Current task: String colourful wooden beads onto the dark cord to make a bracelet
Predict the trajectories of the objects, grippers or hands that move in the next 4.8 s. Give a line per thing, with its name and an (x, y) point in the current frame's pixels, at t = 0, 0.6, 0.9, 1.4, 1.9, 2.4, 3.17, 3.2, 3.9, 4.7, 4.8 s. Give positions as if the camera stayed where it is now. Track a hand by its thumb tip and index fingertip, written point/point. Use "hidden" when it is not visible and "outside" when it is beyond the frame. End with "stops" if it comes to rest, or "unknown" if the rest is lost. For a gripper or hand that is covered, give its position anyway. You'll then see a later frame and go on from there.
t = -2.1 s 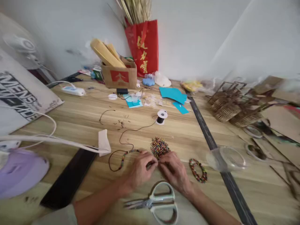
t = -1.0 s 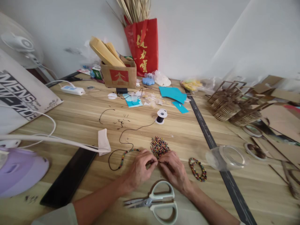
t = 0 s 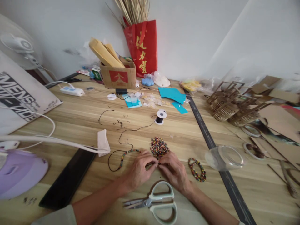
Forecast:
left hand: (156, 164)/(159, 167) (156, 163)/(159, 165) (153, 164)/(159, 163) (155, 165)/(161, 163) (159, 166)/(159, 168) (147, 151)/(149, 153) (148, 151)/(150, 154) (148, 151)/(150, 154) (147, 150)/(148, 152) stops
right hand: (160, 165)/(159, 165) (161, 166)/(158, 166) (164, 166)/(159, 165) (165, 167)/(160, 167) (164, 168)/(159, 168) (162, 162)/(158, 160) (161, 158)/(157, 159) (161, 158)/(158, 159) (157, 163)/(165, 138) (156, 157)/(153, 157) (156, 157)/(153, 157)

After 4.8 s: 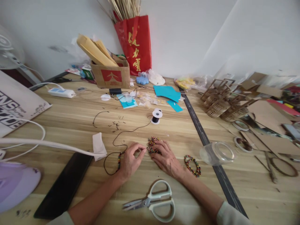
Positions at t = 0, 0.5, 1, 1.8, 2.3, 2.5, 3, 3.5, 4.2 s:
left hand: (144, 150)/(145, 152) (145, 147)/(145, 150) (151, 155)/(153, 158) (153, 161)/(154, 163) stops
right hand: (153, 157)/(150, 157) (154, 158)/(151, 159) (158, 159)/(158, 161) (157, 163)/(156, 164) stops

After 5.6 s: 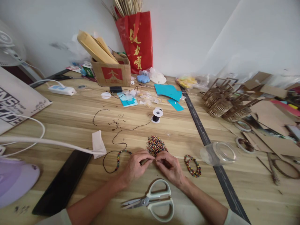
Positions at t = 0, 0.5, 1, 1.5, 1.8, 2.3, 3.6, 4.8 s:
left hand: (152, 160)/(155, 161) (151, 162)/(154, 159) (151, 162)/(155, 158) (151, 158)/(156, 160) (156, 163)/(155, 166) (146, 151)/(146, 154) (150, 158)/(151, 161) (153, 161)/(152, 165)

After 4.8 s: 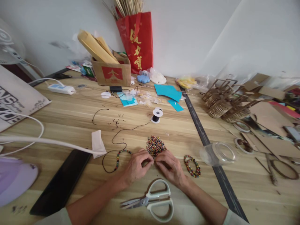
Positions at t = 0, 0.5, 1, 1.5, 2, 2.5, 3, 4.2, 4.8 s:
left hand: (153, 161)/(152, 165) (152, 161)/(153, 166) (153, 162)/(153, 166) (153, 161)/(154, 165) (153, 161)/(155, 163) (152, 162)/(154, 163) (152, 162)/(154, 162) (156, 163)/(155, 165) (150, 155)/(152, 157)

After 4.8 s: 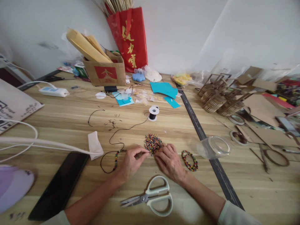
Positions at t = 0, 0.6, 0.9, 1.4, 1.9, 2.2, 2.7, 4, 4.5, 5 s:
left hand: (148, 153)/(150, 155) (150, 156)/(152, 158) (151, 158)/(153, 160) (151, 158)/(152, 162) (151, 159)/(152, 162) (151, 159)/(152, 162) (152, 159)/(152, 162) (150, 159)/(153, 157) stops
right hand: (157, 157)/(154, 157) (156, 158)/(154, 159) (156, 159)/(155, 160) (156, 160)/(154, 160) stops

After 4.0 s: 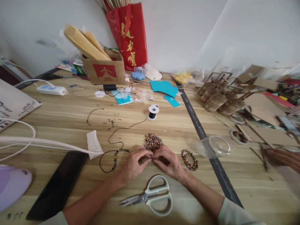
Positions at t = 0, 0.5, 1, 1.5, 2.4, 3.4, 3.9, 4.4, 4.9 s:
left hand: (149, 158)/(153, 156) (149, 159)/(154, 156) (149, 159)/(154, 156) (149, 160)/(154, 157) (151, 160)/(154, 161) (139, 154)/(147, 152) (143, 155)/(150, 155) (153, 161)/(153, 163) (148, 153)/(149, 155)
right hand: (154, 160)/(154, 160) (155, 163)/(153, 161) (155, 161)/(152, 161) (155, 162)/(153, 163) (155, 163)/(154, 163) (158, 161)/(156, 163) (157, 162)/(154, 163) (156, 162)/(153, 163) (153, 156)/(148, 155)

